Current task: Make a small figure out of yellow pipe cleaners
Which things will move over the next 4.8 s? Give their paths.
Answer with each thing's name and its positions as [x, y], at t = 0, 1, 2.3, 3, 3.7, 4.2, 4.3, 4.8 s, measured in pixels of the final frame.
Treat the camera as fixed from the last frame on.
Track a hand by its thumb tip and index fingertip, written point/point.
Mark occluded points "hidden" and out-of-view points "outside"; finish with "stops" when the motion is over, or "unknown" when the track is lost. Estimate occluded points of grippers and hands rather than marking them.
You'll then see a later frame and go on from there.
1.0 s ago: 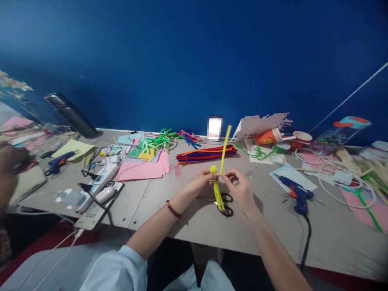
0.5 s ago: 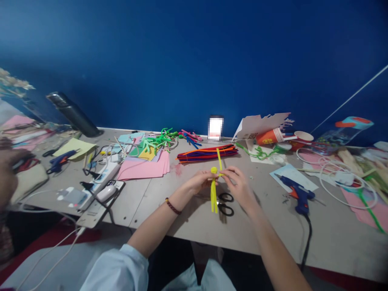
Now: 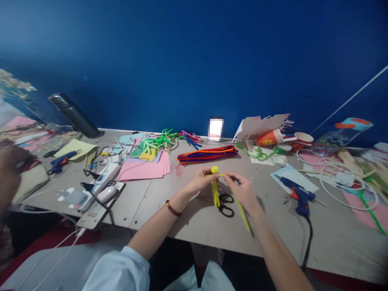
left hand: [223, 176]/[220, 177] [220, 175]/[220, 176] [223, 176]/[220, 174] [222, 177]/[220, 178] [220, 174]/[219, 176] [217, 170]/[217, 174] stops

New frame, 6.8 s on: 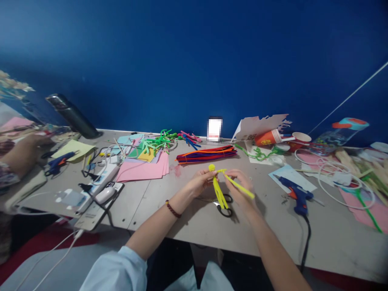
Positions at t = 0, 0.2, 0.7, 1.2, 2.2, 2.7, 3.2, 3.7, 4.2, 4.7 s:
yellow pipe cleaner figure: [215, 180] [217, 183] [217, 180] [216, 178] [217, 178] [221, 188] [220, 186] [219, 187] [217, 181] [217, 183]
left hand: [218, 173]/[217, 176] [220, 177]/[220, 175] [223, 179]/[220, 176] [219, 174]/[217, 175] [219, 173]/[217, 174] [223, 182]/[223, 183] [223, 178]/[222, 178] [223, 182]/[223, 183] [218, 172]/[216, 175] [216, 174]/[218, 177]
right hand: [228, 178]/[225, 177] [229, 178]/[227, 175] [227, 178]/[225, 177] [223, 180]/[218, 178] [224, 178]/[220, 176] [226, 174]/[233, 163] [223, 176]/[223, 172] [227, 174]/[223, 172] [222, 177]/[217, 178] [221, 181]/[219, 186]

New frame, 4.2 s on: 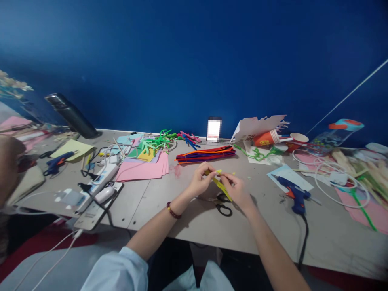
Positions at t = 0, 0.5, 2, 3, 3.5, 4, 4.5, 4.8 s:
left hand: [217, 172]/[215, 175] [215, 173]/[217, 176] [219, 175]/[220, 177] [221, 179]/[222, 182] [221, 181]/[218, 185] [220, 176]/[218, 171] [219, 177]/[219, 170] [219, 176]/[218, 166]

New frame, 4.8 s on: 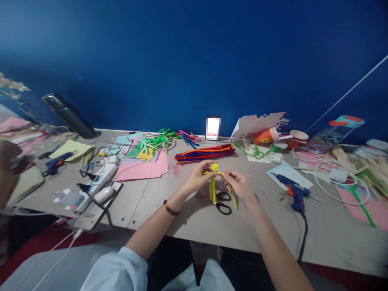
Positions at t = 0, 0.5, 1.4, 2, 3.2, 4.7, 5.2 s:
yellow pipe cleaner figure: [213, 179] [215, 180] [218, 179] [216, 184] [215, 187] [216, 188] [216, 190]
left hand: [218, 174]/[217, 165] [218, 172]/[217, 164] [218, 176]/[211, 167] [221, 174]/[219, 178] [222, 179]/[218, 183] [220, 180]/[220, 182] [223, 184]/[224, 186]
right hand: [223, 174]/[221, 176] [221, 175]/[219, 174] [226, 171]/[226, 169] [223, 174]/[222, 169] [223, 175]/[220, 175] stops

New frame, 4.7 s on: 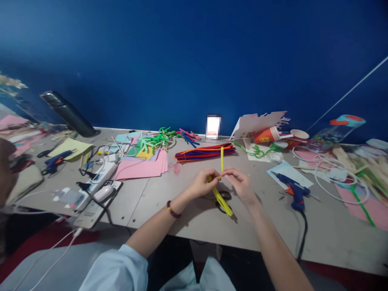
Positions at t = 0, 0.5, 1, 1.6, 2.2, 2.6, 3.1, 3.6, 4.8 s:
yellow pipe cleaner figure: [216, 187] [217, 189] [215, 181] [215, 185] [217, 187] [213, 186] [215, 185] [221, 183] [213, 179]
left hand: [220, 178]/[220, 181] [223, 183]/[224, 185] [216, 170]/[216, 173] [219, 174]/[219, 177] [223, 179]/[221, 182] [220, 176]/[218, 180] [221, 176]/[220, 180] [217, 169]/[222, 180] [219, 174]/[217, 175]

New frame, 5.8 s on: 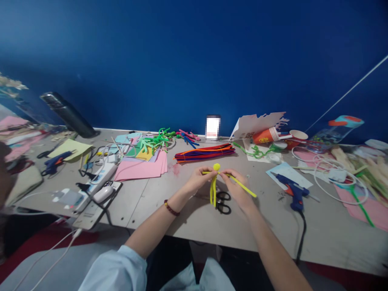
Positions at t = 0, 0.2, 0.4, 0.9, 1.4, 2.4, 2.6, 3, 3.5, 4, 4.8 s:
yellow pipe cleaner figure: [215, 179] [215, 180] [215, 180] [214, 174] [210, 169] [206, 167] [205, 167] [206, 167] [206, 171] [211, 174] [213, 177]
black-handled scissors: [220, 202] [220, 202] [220, 202] [220, 202] [220, 202] [244, 210] [238, 195] [230, 174] [227, 174] stops
left hand: [219, 173]/[216, 175] [219, 175]/[217, 174] [219, 175]/[217, 175] [214, 168]/[213, 171] [209, 165]/[207, 162] [206, 161]/[202, 163] [205, 162]/[204, 161] [205, 160]/[205, 160] [208, 163]/[207, 161] [214, 168]/[213, 166] [217, 172]/[217, 169]
right hand: [222, 174]/[221, 176] [222, 175]/[222, 176] [221, 175]/[221, 176] [221, 174]/[222, 168] [228, 183]/[228, 185] [249, 216]/[245, 209] unknown

